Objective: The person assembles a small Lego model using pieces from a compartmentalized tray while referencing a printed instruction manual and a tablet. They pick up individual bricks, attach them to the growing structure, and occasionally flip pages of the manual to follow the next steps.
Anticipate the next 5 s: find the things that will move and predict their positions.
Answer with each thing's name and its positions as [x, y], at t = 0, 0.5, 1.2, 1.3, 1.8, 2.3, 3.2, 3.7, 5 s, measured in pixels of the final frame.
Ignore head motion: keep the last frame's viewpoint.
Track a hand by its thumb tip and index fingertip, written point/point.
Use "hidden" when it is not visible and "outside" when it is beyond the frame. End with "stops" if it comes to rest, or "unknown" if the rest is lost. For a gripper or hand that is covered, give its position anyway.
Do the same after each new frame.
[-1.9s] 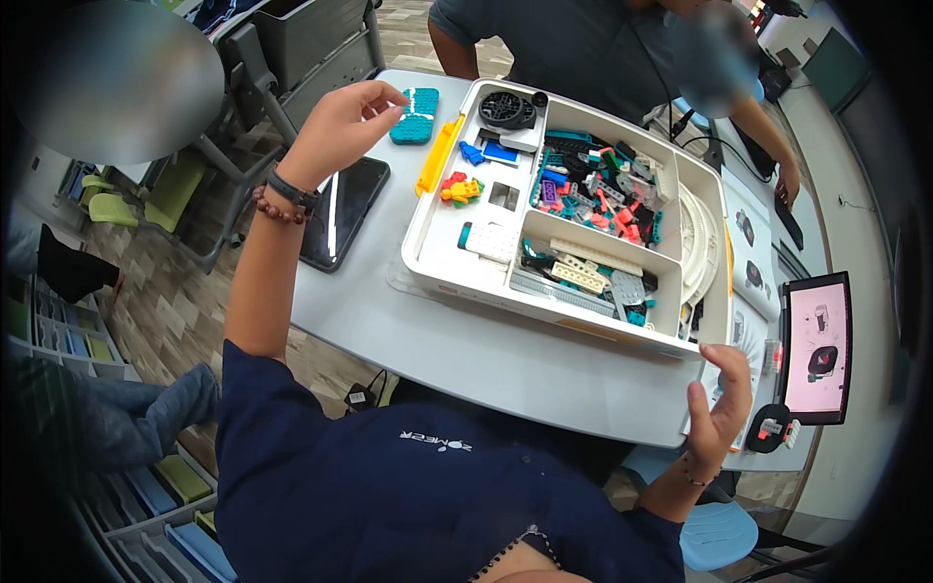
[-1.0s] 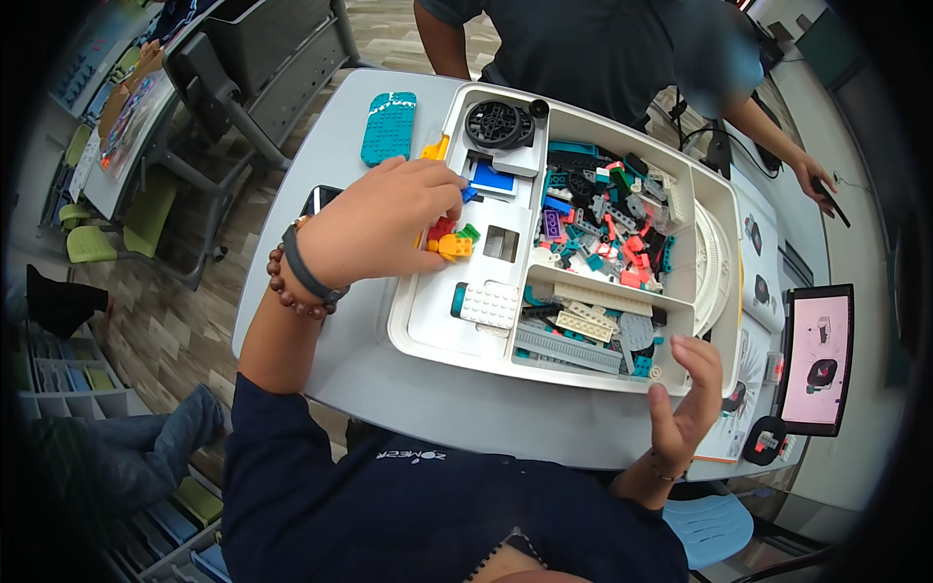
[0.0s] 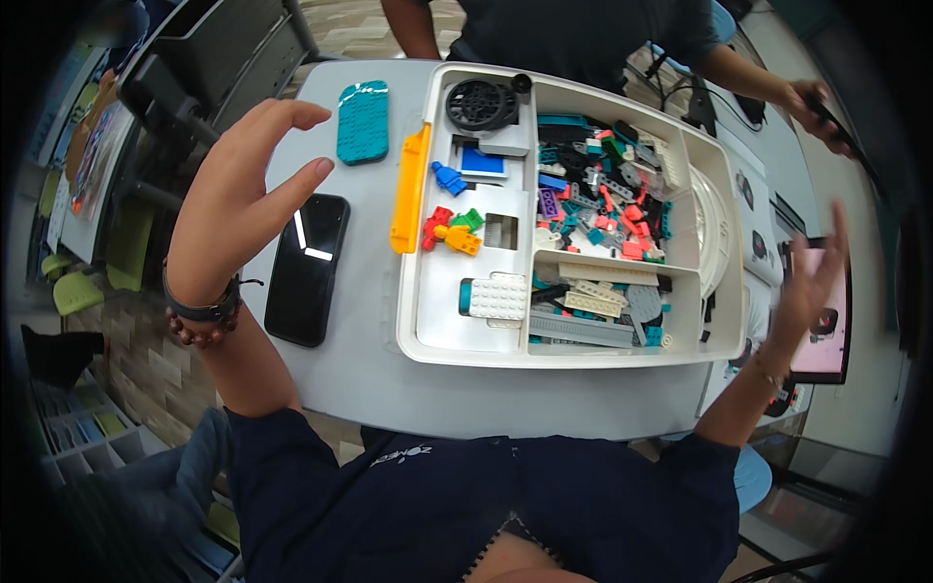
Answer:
pair of large black wheels: [481, 105] [481, 105] [481, 105] [481, 105] [479, 103] [476, 103] [306, 55] [326, 41] [407, 56]
left hand: [322, 166]/[319, 119] [338, 167]/[343, 128] [366, 182]/[376, 151] [372, 185]/[385, 154] [479, 128]/[474, 79] [479, 132]/[476, 81] [339, 58]/[308, 11] [359, 57]/[336, 0] [457, 103]/[418, 17]
right hand: [789, 234]/[826, 200] [708, 245]/[735, 193] [651, 380]/[675, 320] [700, 379]/[749, 339] [682, 376]/[726, 328] [686, 363]/[717, 312] [628, 182]/[604, 152] [516, 119]/[508, 113] [503, 113]/[496, 111]

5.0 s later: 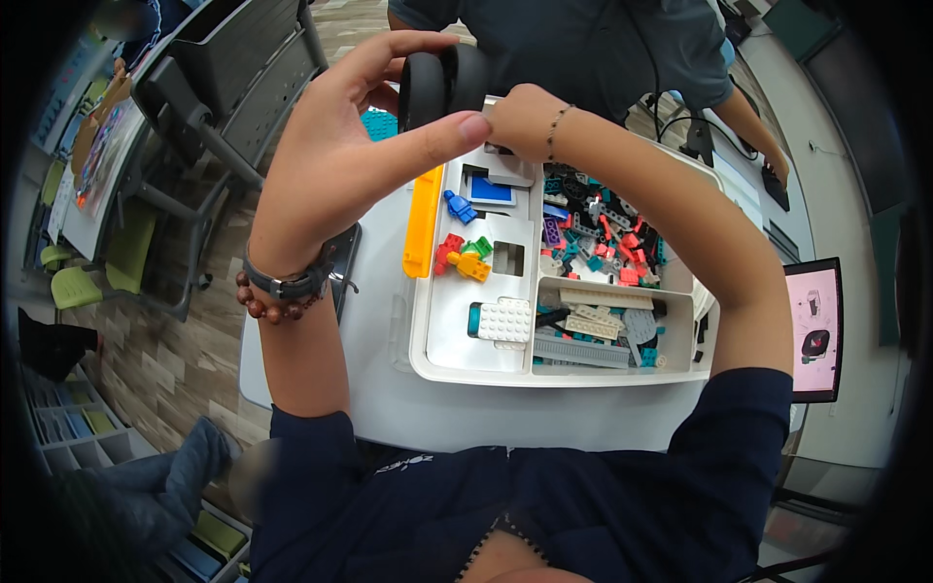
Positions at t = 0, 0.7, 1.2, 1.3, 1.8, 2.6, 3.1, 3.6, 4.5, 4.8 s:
pair of large black wheels: [443, 90] [584, 226] [585, 249] [576, 255] stops
small black tire: hidden [646, 244] [642, 268] [630, 271] hidden hidden hidden hidden hidden hidden
left hand: [488, 139]/[452, 51] [592, 272]/[586, 205] [594, 273]/[581, 217] [575, 222]/[574, 177] [468, 163]/[481, 146] [317, 162]/[338, 97] [318, 172]/[348, 108] [344, 139]/[349, 90] [413, 160]/[416, 115] [421, 161]/[425, 119]
right hand: [517, 144]/[510, 141] [648, 245]/[639, 235] [643, 267]/[630, 258] [645, 268]/[629, 257] [642, 268]/[631, 251] [649, 268]/[640, 249] [657, 258]/[649, 242] [629, 281]/[618, 254] [639, 363]/[643, 338] [631, 357]/[636, 336]

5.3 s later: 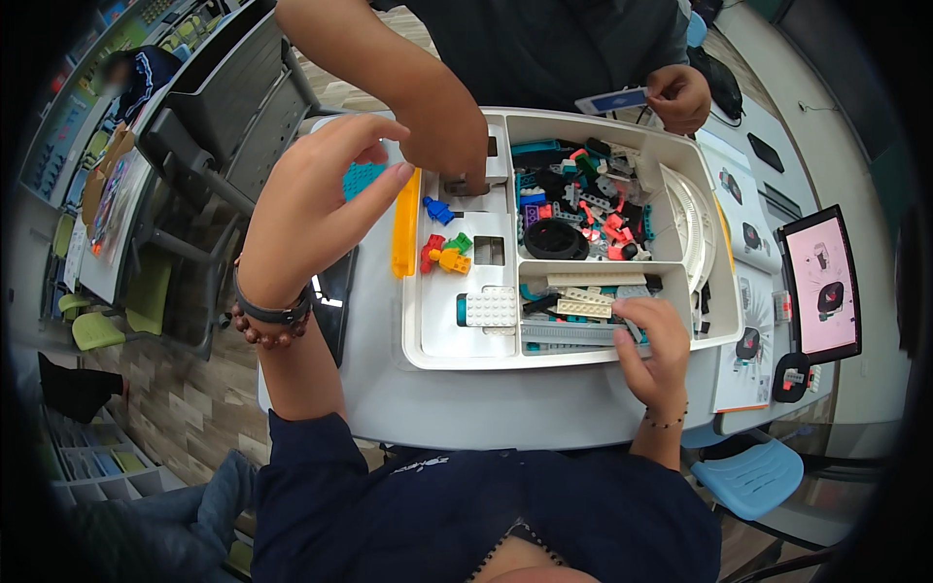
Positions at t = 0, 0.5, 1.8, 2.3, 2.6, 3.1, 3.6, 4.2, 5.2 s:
purple card: hidden hidden [505, 225] [530, 237] [668, 378] [709, 436] [709, 449] [776, 393] [812, 374]
left hand: [401, 170]/[398, 138] [411, 173]/[406, 142] [476, 211]/[447, 188] [510, 236]/[506, 238] [657, 383]/[660, 350] [664, 429]/[722, 392] [703, 429]/[724, 417] [697, 405]/[711, 396] [690, 407]/[700, 400]
right hand: [622, 330]/[621, 308] [624, 330]/[623, 306] [624, 335]/[625, 305] [636, 371]/[642, 338] [670, 406]/[698, 377] [709, 447]/[731, 444] [713, 429]/[734, 419] [773, 415]/[775, 414] [814, 392]/[811, 395]

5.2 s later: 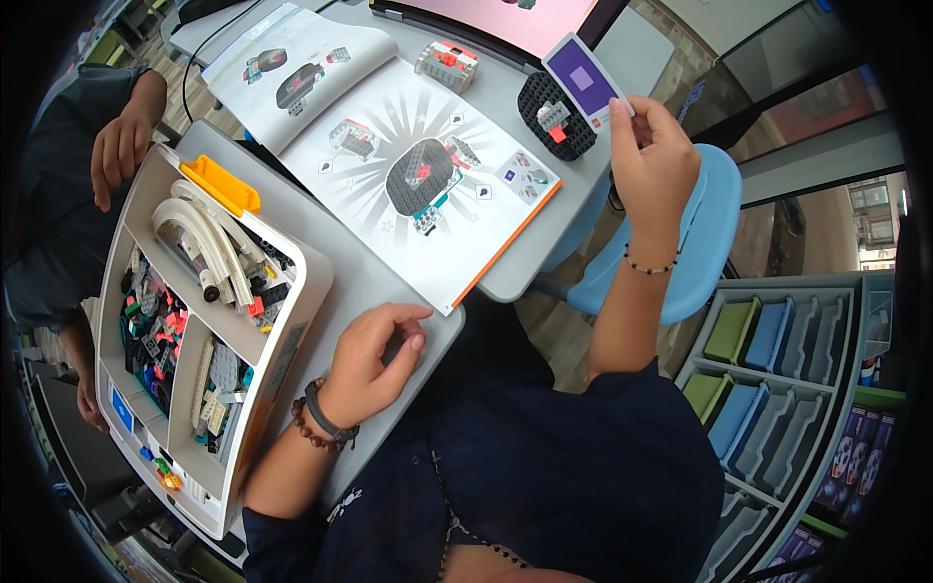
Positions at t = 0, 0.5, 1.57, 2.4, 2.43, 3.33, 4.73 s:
purple card: [585, 82] [581, 86] [593, 82] [636, 162] [639, 157] [588, 80] [651, 186]
right hand: [616, 102]/[621, 107] [617, 99]/[620, 101] [617, 115]/[620, 117] [646, 218]/[654, 211] [652, 211]/[659, 200] [618, 95]/[622, 93] [682, 208]/[678, 200]

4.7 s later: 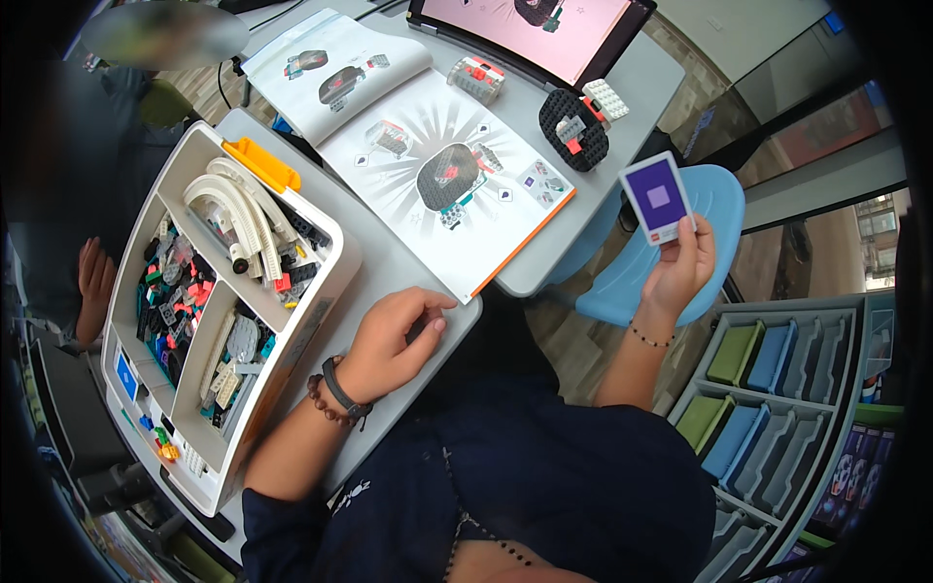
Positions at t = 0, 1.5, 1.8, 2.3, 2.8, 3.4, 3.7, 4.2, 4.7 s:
purple card: [657, 197] [501, 237] [473, 271] [168, 389] [107, 395] [124, 368] [133, 357] [129, 363] [126, 370]
left hand: [438, 322]/[450, 307] [350, 429]/[357, 411] [336, 435]/[311, 380] [169, 420]/[156, 408] [106, 410]/[102, 392] [120, 392]/[113, 374] [132, 367]/[120, 351] [145, 373]/[119, 352] [164, 460]/[138, 423]
right hand: [686, 217]/[682, 210] [524, 234]/[521, 225] [484, 265]/[490, 245] [385, 103]/[382, 23] [264, 24]/outside [477, 13]/outside [618, 63]/outside [656, 166]/[658, 108] [588, 156]/[624, 120]

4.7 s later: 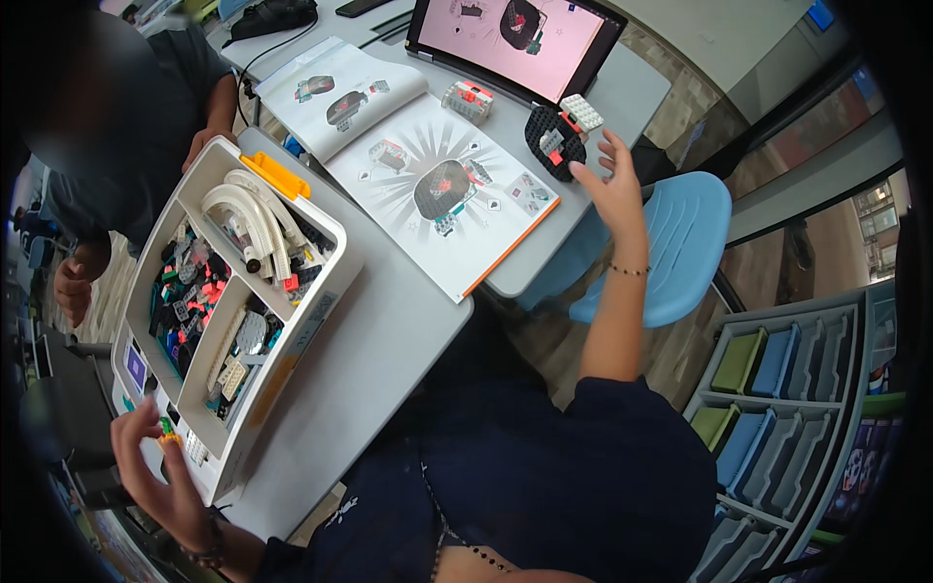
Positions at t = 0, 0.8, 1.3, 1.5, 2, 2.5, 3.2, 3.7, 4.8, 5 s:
Lego model with black oval plate: [560, 138] [569, 122] [526, 134] [489, 155] [385, 236] [396, 322] [382, 343] [382, 337] [371, 335] [371, 333]
left hand: [167, 440]/[145, 403] [440, 306]/[446, 269] [440, 316]/[452, 280] [433, 305]/[432, 260] [425, 282]/[391, 227] [401, 374]/[400, 295] [412, 396]/[373, 297] [411, 393]/[373, 295] [405, 383]/[363, 286] [408, 385]/[372, 288]
right hand: [569, 167]/[602, 132] [550, 143]/[574, 123] [516, 173]/[533, 131] [484, 198]/[493, 152] [400, 299]/[420, 215] [517, 136]/[527, 110] [504, 158]/[501, 109] [471, 291]/[453, 209] [329, 12]/[331, 3] [318, 15]/outside

